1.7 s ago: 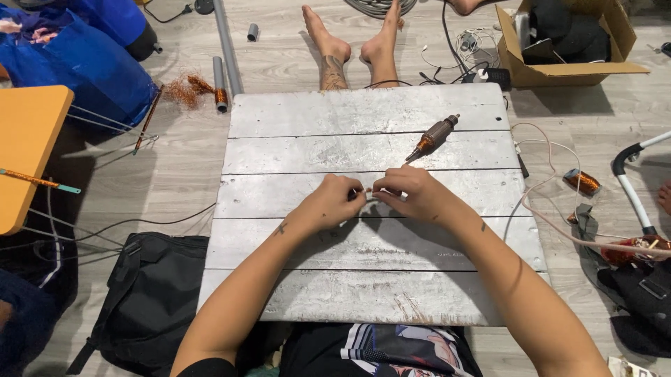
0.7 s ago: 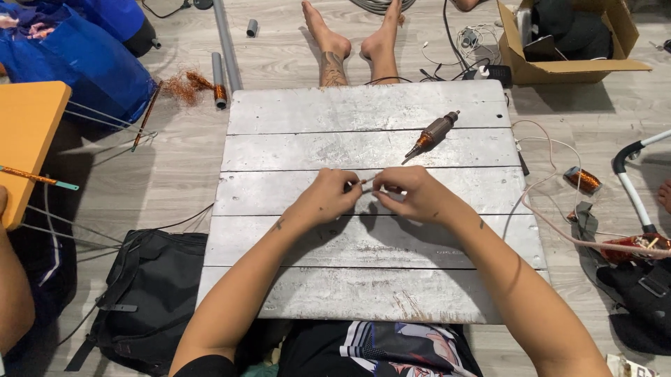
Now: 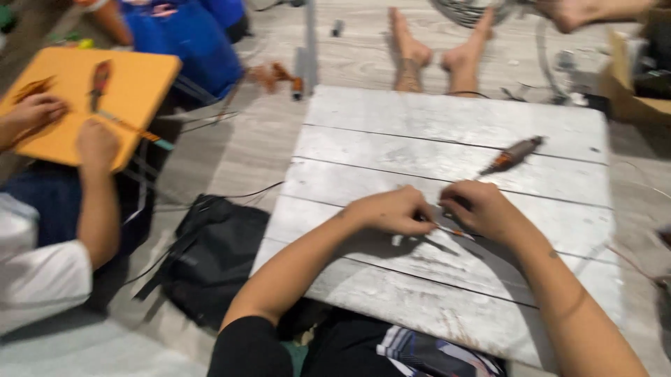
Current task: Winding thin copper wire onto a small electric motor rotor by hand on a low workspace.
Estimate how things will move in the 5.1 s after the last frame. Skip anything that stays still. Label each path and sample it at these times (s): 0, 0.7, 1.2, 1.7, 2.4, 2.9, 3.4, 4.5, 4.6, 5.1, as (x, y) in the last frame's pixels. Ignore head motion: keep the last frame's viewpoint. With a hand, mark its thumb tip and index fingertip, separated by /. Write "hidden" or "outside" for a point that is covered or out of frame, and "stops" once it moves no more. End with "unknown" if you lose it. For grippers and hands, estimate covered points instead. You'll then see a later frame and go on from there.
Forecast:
thin metal rod wound with copper wire: (445, 229) (427, 248) (450, 233) (443, 188) (453, 217) (440, 199) (434, 166) (448, 183) (451, 187) (455, 195)
left hand: (429, 229)/(428, 234) (412, 247)/(410, 254) (433, 231)/(429, 236) (434, 197)/(431, 206) (440, 223)/(443, 231) (428, 207)/(425, 215) (431, 174)/(437, 178) (440, 191)/(450, 194) (442, 194)/(451, 198) (444, 208)/(453, 206)
right hand: (446, 206)/(445, 201) (437, 219)/(430, 211) (447, 202)/(451, 198) (450, 210)/(454, 205) (449, 213)/(450, 209) (452, 211)/(455, 209) (448, 213)/(439, 196) (442, 214)/(444, 186) (440, 214)/(443, 194) (447, 206)/(451, 201)

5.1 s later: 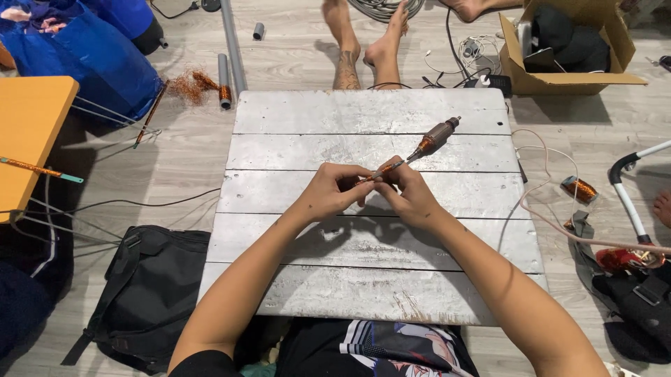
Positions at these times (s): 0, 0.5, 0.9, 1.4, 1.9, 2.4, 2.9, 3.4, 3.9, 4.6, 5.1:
thin metal rod wound with copper wire: (379, 173) (380, 189) (382, 206) (373, 170) (387, 213) (375, 177) (374, 196) (377, 184) (377, 193) (387, 216) (369, 169)
left hand: (369, 186)/(378, 182) (367, 195)/(367, 194) (369, 211)/(366, 212) (364, 178)/(360, 179) (369, 212)/(365, 213) (365, 182)/(365, 182) (362, 194)/(358, 194) (369, 188)/(365, 188) (366, 198)/(362, 199) (376, 217)/(368, 219) (360, 179)/(356, 180)
right hand: (375, 184)/(378, 179) (376, 189)/(379, 188) (384, 182)/(383, 183) (377, 194)/(379, 191) (385, 185)/(382, 183) (377, 191)/(375, 188) (379, 194)/(379, 191) (380, 188)/(380, 184) (380, 188)/(380, 187) (382, 190)/(379, 187) (380, 194)/(380, 193)

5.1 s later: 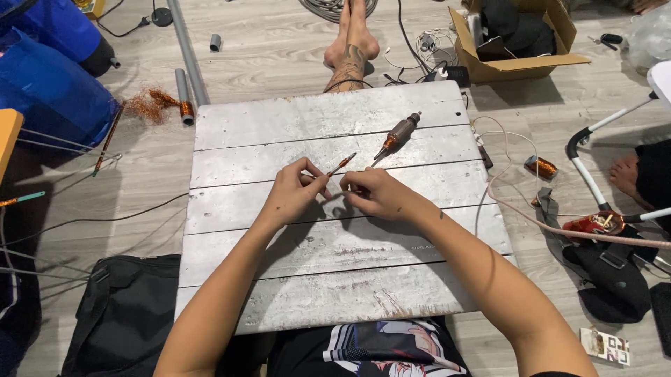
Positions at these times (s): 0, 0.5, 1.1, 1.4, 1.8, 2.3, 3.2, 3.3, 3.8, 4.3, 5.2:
thin metal rod wound with copper wire: (334, 171) (359, 215) (337, 172) (340, 175) (354, 215) (333, 169) (337, 177) (341, 184) (345, 200) (340, 178) (342, 194)
left hand: (326, 182)/(323, 183) (347, 219)/(342, 219) (324, 182)/(321, 182) (329, 186)/(327, 185) (341, 220)/(339, 220) (323, 180)/(320, 179) (325, 187)/(323, 186) (329, 193)/(327, 191) (335, 208)/(331, 207) (330, 189)/(328, 186) (334, 201)/(332, 201)
right hand: (347, 195)/(347, 193) (351, 191)/(353, 189) (346, 198)/(348, 194) (348, 190)/(345, 187) (352, 182)/(350, 181) (343, 200)/(343, 199) (347, 205)/(346, 201) (345, 205)/(346, 203) (347, 193)/(350, 191) (345, 201)/(344, 197) (345, 192)/(347, 189)

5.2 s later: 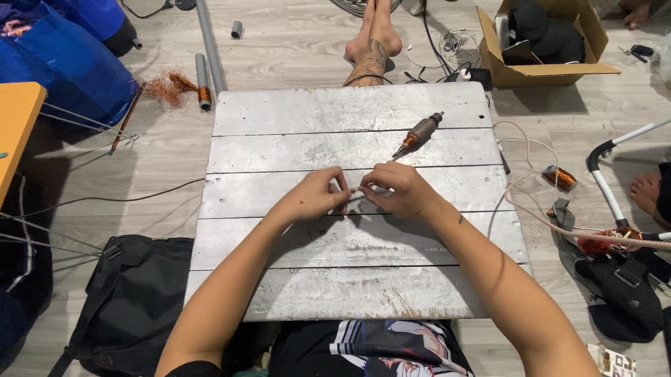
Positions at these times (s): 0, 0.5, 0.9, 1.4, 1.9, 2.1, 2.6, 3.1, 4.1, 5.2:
thin metal rod wound with copper wire: (358, 190) (350, 159) (348, 157) (349, 156) (370, 215) (361, 195) (366, 199) (356, 187) (364, 190) (354, 190)
left hand: (349, 197)/(347, 196) (342, 171)/(345, 172) (339, 168)/(341, 165) (341, 168)/(341, 168) (357, 218)/(350, 222) (352, 203)/(347, 202) (358, 205)/(353, 205) (346, 191)/(340, 192) (353, 193)/(348, 197) (340, 195)/(337, 195)
right hand: (361, 188)/(363, 185) (362, 182)/(353, 175) (364, 179)/(361, 175) (363, 181)/(369, 184) (365, 190)/(367, 188) (363, 192)/(365, 190) (366, 194)/(366, 190) (360, 198)/(367, 197) (361, 195)/(365, 193) (362, 201)/(365, 200)

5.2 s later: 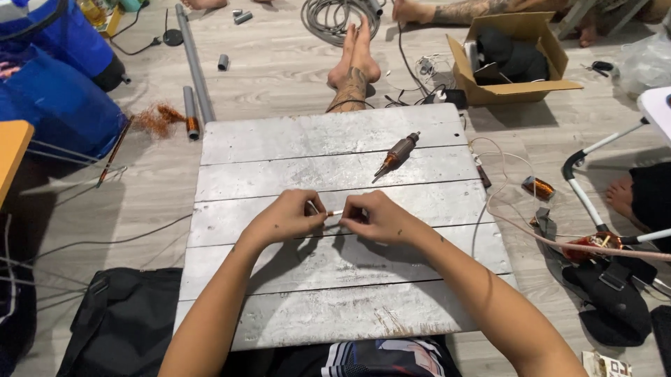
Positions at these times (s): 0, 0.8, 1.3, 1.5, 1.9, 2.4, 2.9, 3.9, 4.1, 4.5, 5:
thin metal rod wound with copper wire: (337, 213) (339, 201) (344, 218) (336, 197) (346, 213) (335, 211) (336, 189) (335, 192) (342, 206) (345, 224) (334, 184)
left hand: (323, 218)/(320, 218) (325, 208)/(324, 210) (333, 221)/(329, 225) (324, 209)/(327, 216) (330, 218)/(340, 225) (324, 217)/(322, 228) (326, 198)/(330, 209) (325, 201)/(327, 215) (329, 214)/(333, 225) (331, 229)/(334, 238) (322, 194)/(331, 204)
right hand: (344, 223)/(347, 223) (344, 204)/(342, 198) (348, 212)/(349, 211) (350, 220)/(352, 218) (348, 217)/(345, 211) (348, 216)/(351, 212) (345, 217)/(344, 212) (342, 219)/(343, 215) (346, 213)/(343, 212) (342, 214)/(342, 212) (345, 200)/(343, 196)

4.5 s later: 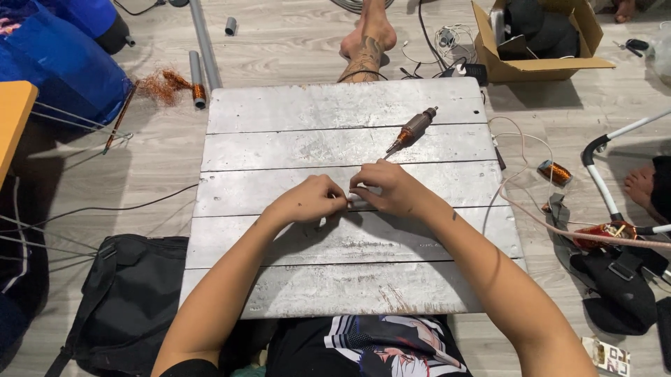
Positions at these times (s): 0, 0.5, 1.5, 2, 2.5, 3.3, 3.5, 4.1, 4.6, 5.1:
thin metal rod wound with copper wire: (356, 200) (347, 157) (358, 182) (352, 170) (363, 191) (349, 164) (361, 192) (351, 173) (357, 197) (348, 170)
left hand: (342, 205)/(344, 214) (334, 168)/(342, 179) (347, 187)/(350, 199) (339, 179)/(342, 189) (347, 195)/(351, 206) (337, 173)/(341, 187) (346, 196)/(349, 209) (338, 183)/(342, 193) (343, 196)/(346, 211) (336, 180)/(338, 191)
right hand: (353, 190)/(354, 188) (358, 175)/(355, 171) (359, 185)/(357, 180) (357, 189)/(357, 187) (364, 180)/(359, 177) (358, 186)/(356, 183) (361, 185)/(357, 182) (360, 189)/(359, 188) (359, 187)/(359, 182) (360, 196)/(358, 195)

